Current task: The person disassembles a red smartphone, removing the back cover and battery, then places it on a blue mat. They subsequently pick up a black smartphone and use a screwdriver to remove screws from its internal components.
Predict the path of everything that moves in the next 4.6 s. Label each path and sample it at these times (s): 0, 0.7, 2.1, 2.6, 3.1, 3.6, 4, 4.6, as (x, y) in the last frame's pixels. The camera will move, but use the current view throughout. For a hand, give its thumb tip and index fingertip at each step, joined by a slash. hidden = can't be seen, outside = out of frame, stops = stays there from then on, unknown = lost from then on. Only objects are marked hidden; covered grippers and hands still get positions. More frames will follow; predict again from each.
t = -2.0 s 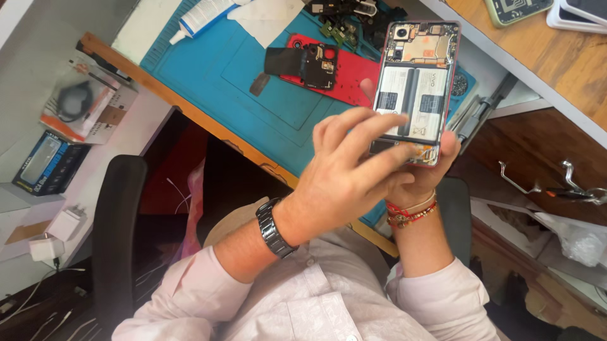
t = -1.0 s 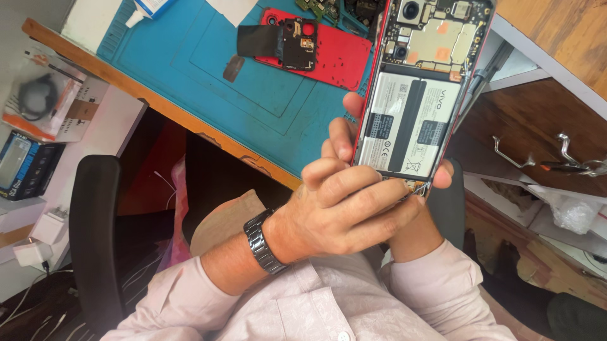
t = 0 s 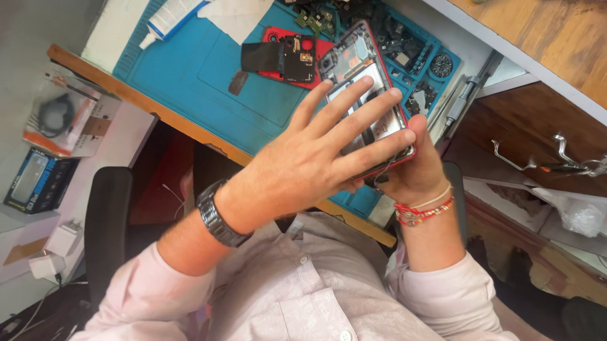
opened red smartphone body: (365, 99) (390, 115) (344, 134) (348, 143) (357, 136) (354, 140) (353, 124) (358, 160)
copper-backed phone display panel: (377, 178) (384, 169) (402, 114) (393, 151) (381, 160) (362, 166) (358, 165) (446, 176)
left hand: (359, 183)/(415, 133) (363, 173)/(413, 97) (311, 105)/(364, 106) (323, 111)/(384, 96) (340, 141)/(381, 100) (325, 136)/(387, 111) (311, 116)/(382, 106) (307, 107)/(367, 102)
right hand: (431, 118)/(362, 100) (406, 119)/(383, 116) (403, 149)/(396, 118) (387, 137)/(382, 116) (389, 126)/(382, 132) (382, 137)/(386, 153) (378, 144)/(384, 161) (456, 131)/(418, 122)

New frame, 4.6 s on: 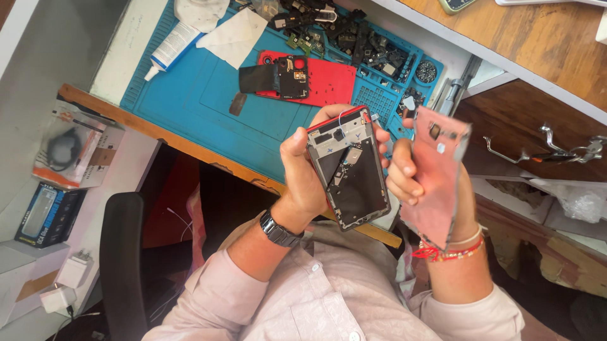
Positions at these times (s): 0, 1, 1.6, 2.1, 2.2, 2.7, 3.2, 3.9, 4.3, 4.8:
opened red smartphone body: (349, 169) (338, 172) (330, 171) (286, 154) (281, 154) (282, 154) (296, 145) (311, 166) (322, 161) (303, 132)
copper-backed phone display panel: (435, 177) (383, 149) (382, 155) (376, 148) (386, 151) hidden hidden hidden hidden hidden
small circuit board with antenna wire: (347, 166) (347, 166) (347, 166) (347, 166) (347, 166) (347, 166) (347, 166) (329, 119) (387, 14) (419, 24)
left hand: (297, 123)/(354, 114) (299, 118)/(352, 118) (296, 113)/(347, 111) (233, 109)/(285, 93) (227, 111)/(279, 94) (233, 108)/(287, 93) (251, 94)/(305, 75) (288, 96)/(341, 96) (317, 99)/(358, 86) (361, 167)/(352, 115)
right hand: (439, 135)/(403, 128) (373, 132)/(382, 107) (450, 144)/(475, 116) (379, 170)/(392, 127) (387, 159)/(390, 129) outside (326, 187)/(342, 132) (344, 124)/(360, 102) (417, 14)/(396, 50) (430, 43)/(414, 58)

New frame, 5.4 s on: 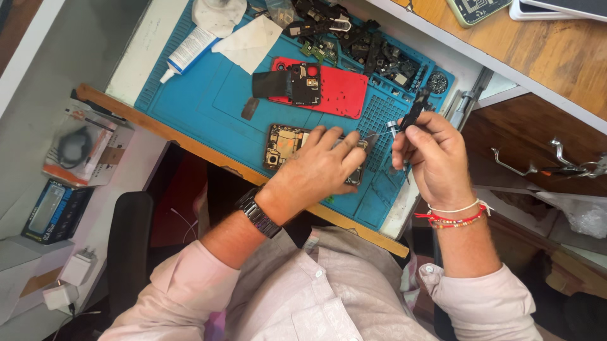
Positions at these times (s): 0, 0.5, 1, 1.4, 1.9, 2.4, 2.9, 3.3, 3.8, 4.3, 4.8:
small circuit board with antenna wire: (413, 114) (404, 138) (402, 152) (396, 150) (394, 145) (401, 138) (399, 139) (389, 138) (353, 151) (354, 146) (351, 134)
left hand: (351, 191)/(357, 152) (337, 159)/(328, 132) (305, 138)/(300, 134) (371, 141)/(369, 130) (373, 151)/(375, 140) (309, 123)/(309, 114) (296, 134)/(293, 127) (312, 145)/(308, 141) (323, 155)/(319, 149) (344, 190)/(362, 142) (348, 173)/(360, 135)
right hand: (412, 129)/(406, 125) (412, 131)/(403, 124) (401, 143)/(404, 115) (392, 152)/(395, 126) (389, 151)/(390, 142) (395, 146)/(403, 124) (393, 142)/(408, 114) (383, 155)/(384, 143) (360, 173)/(357, 157) (367, 182)/(354, 169) (411, 163)/(395, 153)

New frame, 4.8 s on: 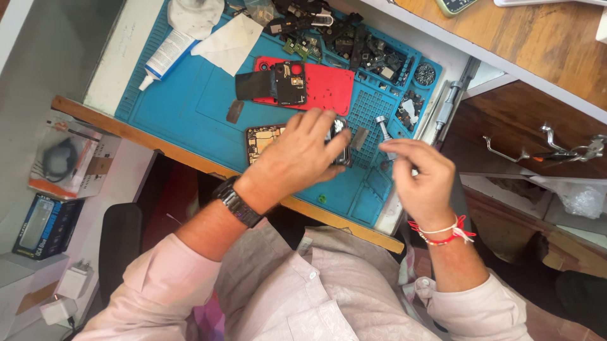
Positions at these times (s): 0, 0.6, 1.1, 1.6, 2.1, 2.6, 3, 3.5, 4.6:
opened red smartphone body: (297, 145) (302, 154) (301, 168) (296, 174) (288, 178) (296, 176) (308, 173) (306, 178) (314, 176)
left hand: (339, 170)/(348, 131) (260, 100)/(321, 92) (264, 114)/(322, 109) (267, 118)/(335, 123) (266, 119)/(336, 126) (268, 120)/(334, 125) (266, 111)/(339, 123) (274, 119)/(337, 119) (269, 110)/(343, 121)
right hand: (401, 156)/(384, 147) (410, 147)/(395, 142) (408, 149)/(393, 142) (407, 146)/(393, 141) (406, 147)/(391, 142) (414, 146)/(401, 139) (574, 90)/(576, 76) (590, 99)/(599, 88) (525, 117)/(598, 80)

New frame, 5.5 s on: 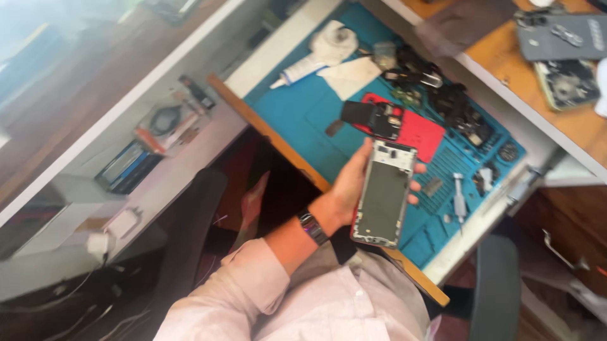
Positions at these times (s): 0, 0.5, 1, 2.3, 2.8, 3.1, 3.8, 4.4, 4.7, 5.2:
opened red smartphone body: (383, 194) (387, 195) (384, 192) (418, 189) (421, 191) (422, 191) (423, 189) (425, 189) (417, 178) (407, 172)
left hand: (370, 133)/(419, 152) (376, 137)/(425, 153) (369, 132)/(424, 147) (393, 124)/(461, 147) (394, 124)/(466, 151) (396, 123)/(468, 150) (396, 121)/(466, 141) (395, 119)/(466, 137) (384, 116)/(450, 131) (375, 115)/(438, 132)

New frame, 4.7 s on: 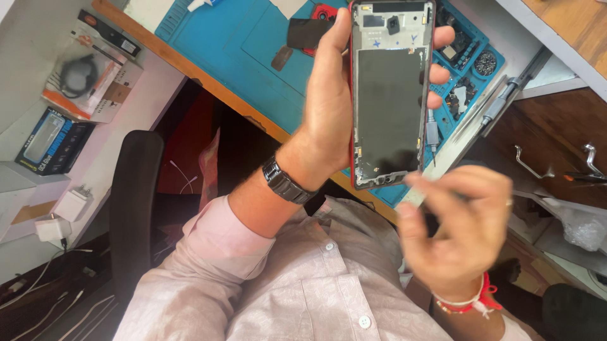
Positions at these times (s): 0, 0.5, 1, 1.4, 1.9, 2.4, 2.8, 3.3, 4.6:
opened red smartphone body: (390, 95) (377, 91) (374, 88) (381, 90) (389, 93) outside outside outside outside
left hand: (341, 10)/(430, 22) (330, 14)/(413, 29) (324, 16)/(408, 17) (334, 14)/(421, 26) (340, 13)/(429, 20) (360, 13)/outside outside outside (340, 59)/(357, 4)
right hand: (401, 194)/(422, 164) (366, 181)/(375, 175) (345, 222)/(367, 215) (384, 198)/(405, 204) (453, 147)/(452, 141) (437, 138)/(443, 128) (455, 128)/(462, 115) (527, 70)/(539, 60) outside

